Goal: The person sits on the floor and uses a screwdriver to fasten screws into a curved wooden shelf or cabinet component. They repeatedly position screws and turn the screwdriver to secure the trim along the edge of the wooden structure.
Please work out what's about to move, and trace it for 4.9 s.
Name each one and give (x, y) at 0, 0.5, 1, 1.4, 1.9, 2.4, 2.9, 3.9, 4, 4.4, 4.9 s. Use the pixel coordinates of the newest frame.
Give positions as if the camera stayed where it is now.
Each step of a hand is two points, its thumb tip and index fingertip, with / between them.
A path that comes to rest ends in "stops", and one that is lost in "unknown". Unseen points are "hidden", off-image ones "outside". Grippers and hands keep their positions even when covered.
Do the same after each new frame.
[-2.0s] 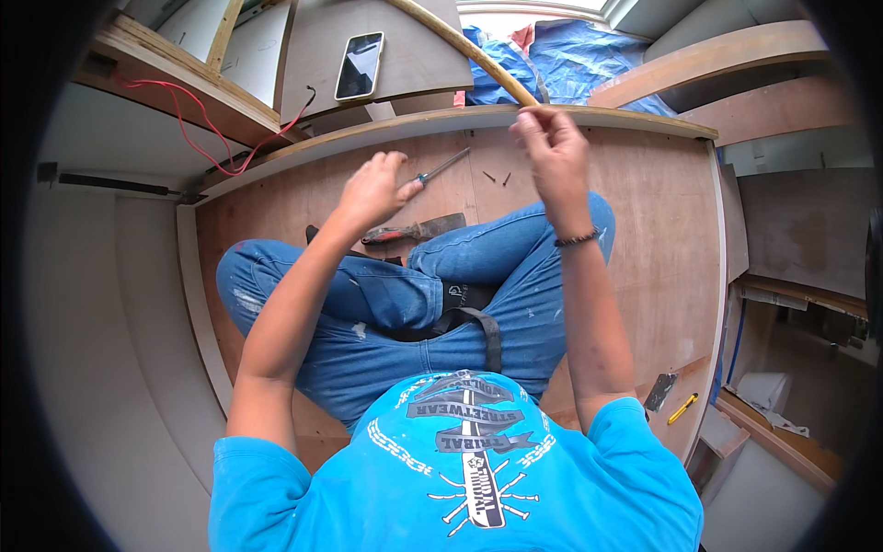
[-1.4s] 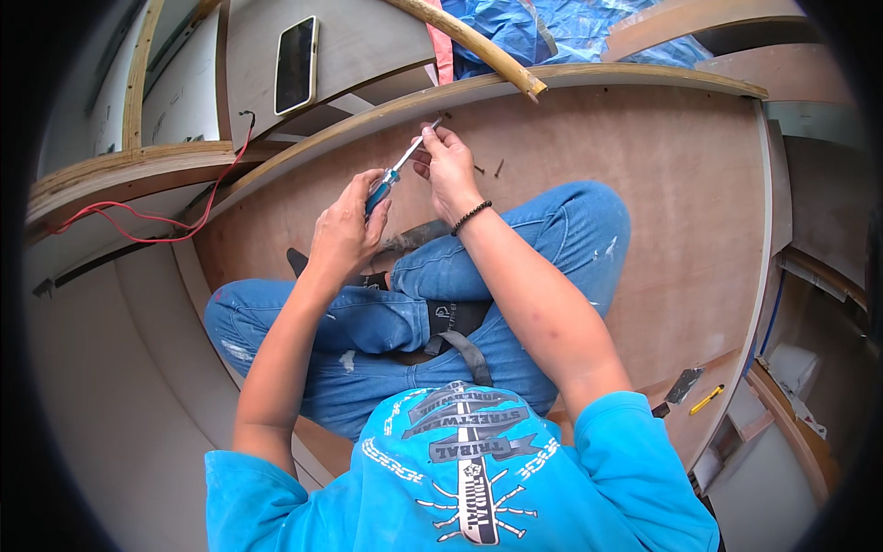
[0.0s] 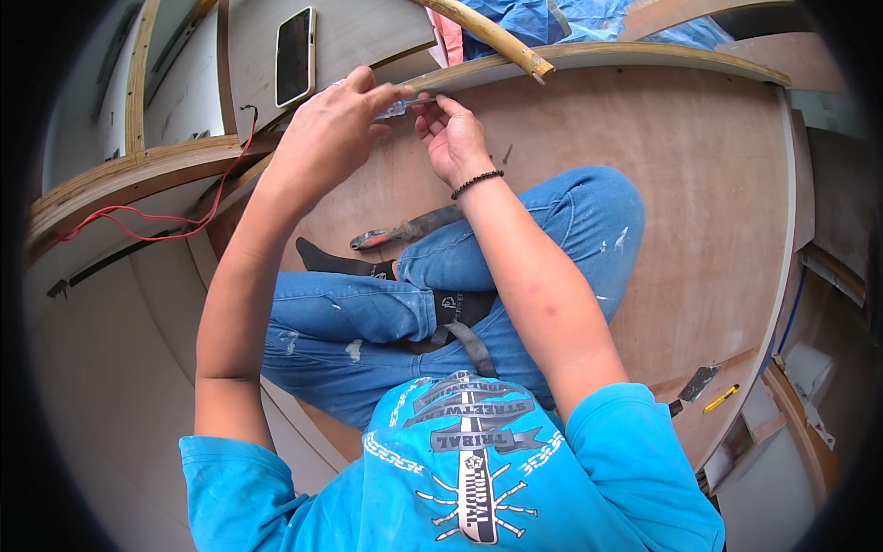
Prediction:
blue-handled screwdriver: (397, 108) (418, 94) (430, 90) (408, 95) (411, 88) (398, 89) (401, 98) (408, 94) (402, 101) (411, 100) (409, 98)
left hand: (388, 119)/(400, 92) (415, 91)/(405, 74) (417, 97)/(406, 75) (410, 109)/(391, 77) (414, 123)/(417, 75) (385, 108)/(364, 71) (394, 110)/(374, 76) (405, 90)/(377, 86) (387, 98)/(365, 89) (403, 98)/(372, 87) (395, 124)/(392, 81)
right hand: (441, 94)/(429, 91) (447, 95)/(433, 87) (443, 90)/(432, 88) (435, 93)/(416, 89) (428, 89)/(409, 88) stops

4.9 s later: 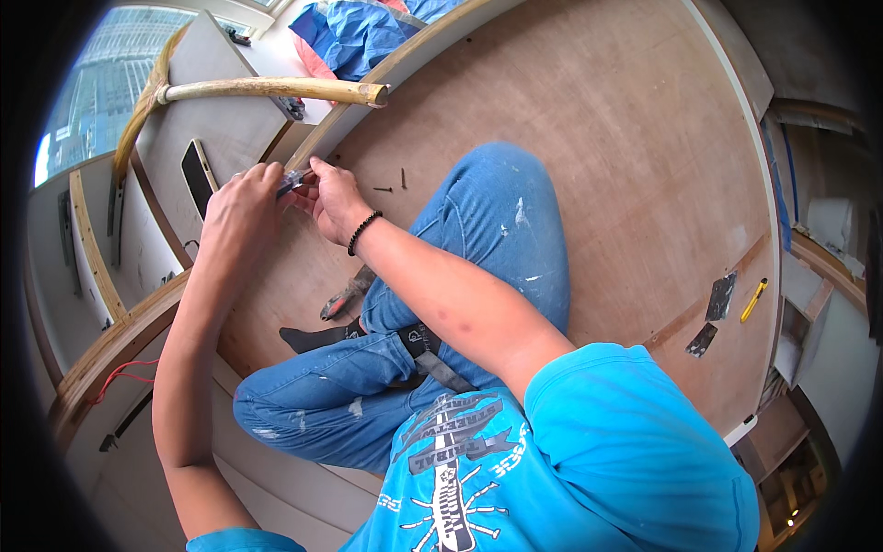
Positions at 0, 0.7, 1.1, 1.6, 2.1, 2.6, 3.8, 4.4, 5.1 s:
blue-handled screwdriver: (292, 181) (296, 176) (296, 169) (295, 177) (308, 173) (295, 179) (272, 285) (286, 284) (297, 279)
dark metal screw: (384, 189) (384, 189) (384, 189) (384, 189) (384, 189) (384, 189) hidden hidden (340, 185)
left hand: (292, 207)/(272, 174) (295, 179)/(272, 201) (300, 173)/(279, 170) (287, 194)/(291, 170) (287, 193)/(287, 176) (304, 184)/(282, 202) (277, 297)/(266, 305) (290, 298)/(286, 295) (300, 291)/(295, 287)
right hand: (316, 157)/(301, 166) (318, 155)/(302, 164) (320, 150)/(305, 158) (315, 158)/(301, 168) (321, 158)/(308, 161) (318, 163)/(304, 168) (357, 197)/(355, 168) (399, 167)/(398, 151) (345, 177)/(343, 175)

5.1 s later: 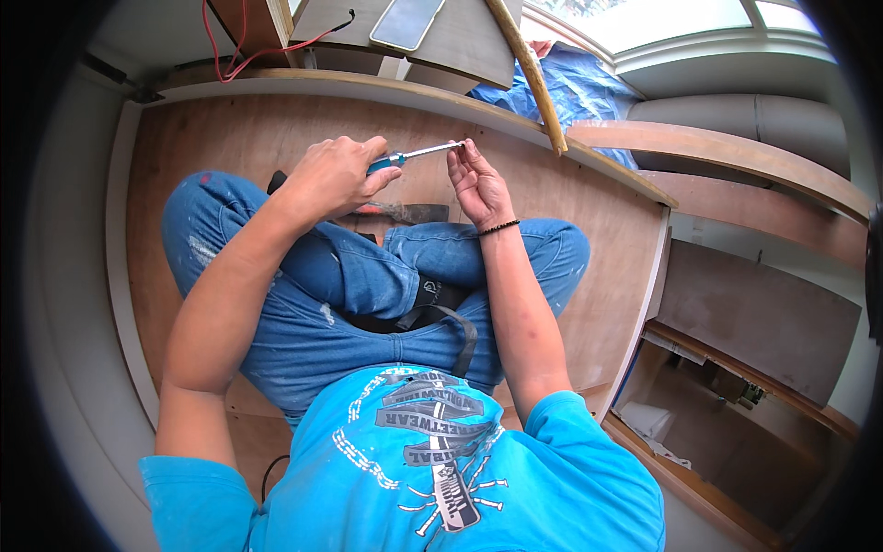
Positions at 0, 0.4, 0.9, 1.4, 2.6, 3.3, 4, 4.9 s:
blue-handled screwdriver: (400, 159) (398, 161) (420, 146) (446, 131) (463, 115) (486, 118) (465, 110) (489, 117)
dark metal screw: (461, 144) (456, 147) (447, 133) (442, 133) (469, 135) (525, 147) (504, 143) (520, 150)
left hand: (397, 170)/(375, 159) (392, 173)/(371, 162) (419, 158)/(406, 142) (445, 138)/(434, 122) (447, 110)/(449, 89) (490, 125)/(470, 100) (461, 117)/(441, 93) (493, 116)/(474, 77)
right hand: (473, 145)/(467, 141) (464, 148)/(459, 145) (453, 132)/(446, 130) (443, 131)/(436, 127) (456, 121)/(450, 112) (464, 115)/(454, 111) (458, 116)/(455, 108) (474, 112)/(469, 105)

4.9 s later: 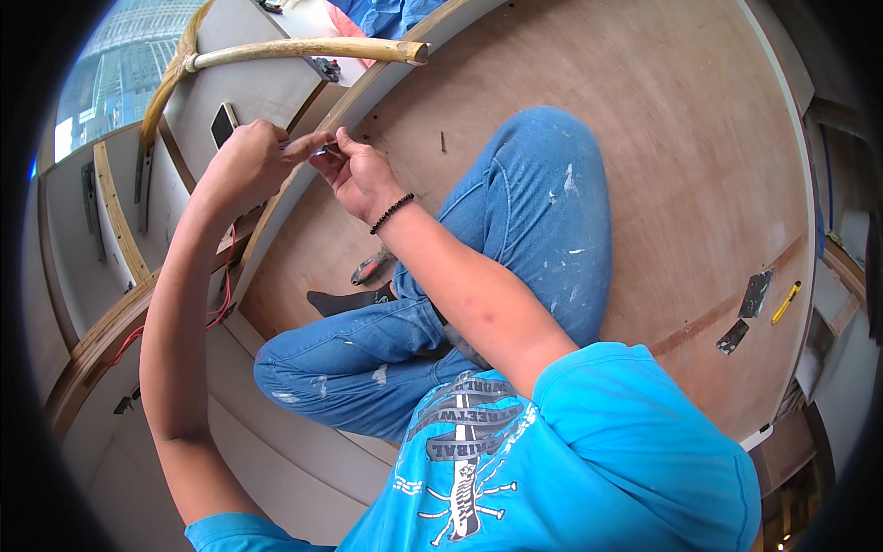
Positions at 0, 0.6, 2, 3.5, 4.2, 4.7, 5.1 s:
blue-handled screwdriver: (324, 148) (326, 140) (371, 116) (404, 90) (394, 98) stops
dark metal screw: (366, 137) (368, 137) (365, 145) (383, 130) (375, 136) stops
left hand: (313, 158)/(278, 153) (319, 160)/(294, 139) (314, 234)/(279, 191) (317, 246)/(296, 210) stops
right hand: (343, 127)/(327, 137) (347, 131)/(333, 131) (370, 112)/(373, 98) (394, 88)/(403, 67) (404, 93)/(389, 84) (393, 108)/(396, 91) (384, 99)/(409, 91)

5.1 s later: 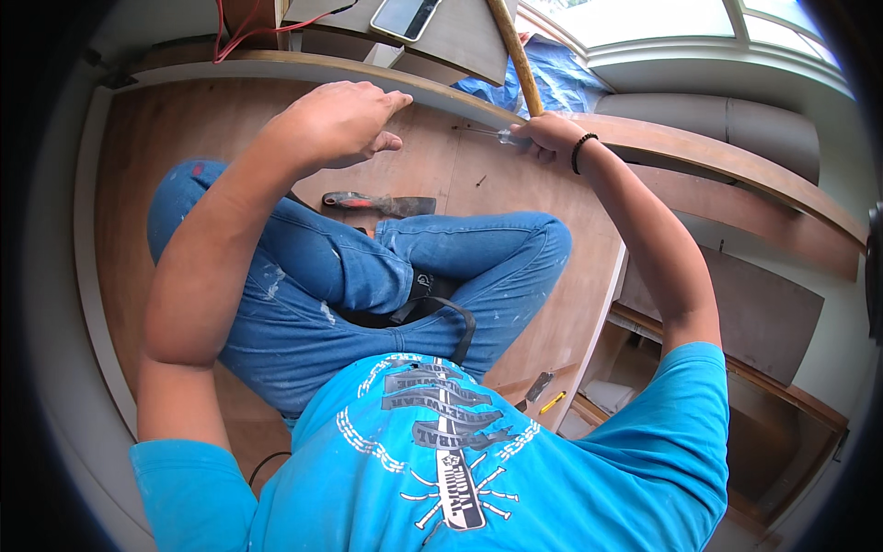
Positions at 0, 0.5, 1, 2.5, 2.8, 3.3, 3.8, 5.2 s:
right hand: (508, 129)/(519, 144) (522, 135)/(520, 126) (516, 142)/(516, 124) (509, 134)/(498, 128) (500, 134)/(502, 127) (492, 138)/(493, 120) (502, 132)/(507, 128) (500, 124)/(512, 140)

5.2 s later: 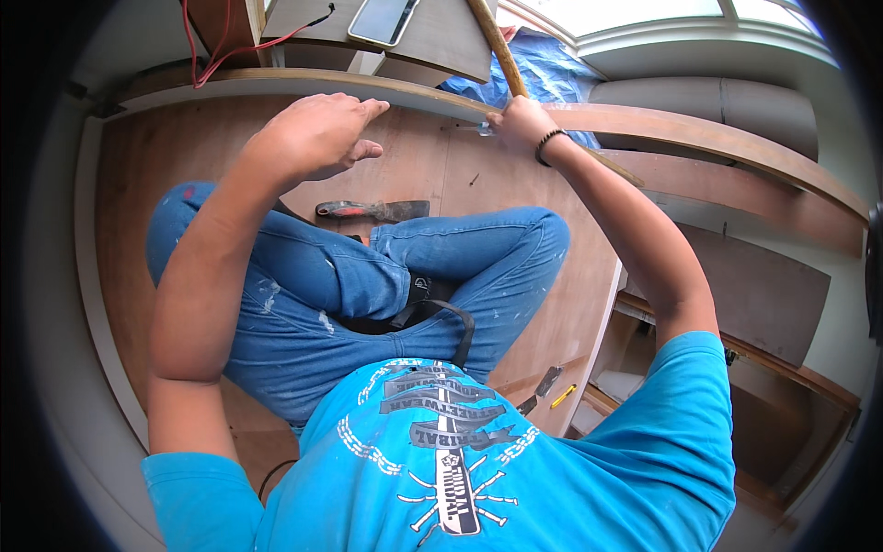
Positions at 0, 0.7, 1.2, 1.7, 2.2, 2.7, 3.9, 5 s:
blue-handled screwdriver: (487, 128) (477, 124) (483, 121) (481, 122) (473, 127) (487, 130) (465, 120) (514, 153)
left hand: (376, 148)/(378, 104) (375, 149)/(379, 105) (370, 155)/(375, 111) (372, 149)/(375, 103) (377, 146)/(379, 104) (376, 155)/(380, 106) (374, 153)/(382, 103) (397, 149)/(405, 113)
right hand: (488, 120)/(502, 135) (473, 124)/(497, 136) (495, 130)/(498, 120) (489, 131)/(501, 123) (467, 122)/(492, 114) (498, 135)/(505, 140) (477, 112)/(478, 113) (513, 152)/(522, 168)

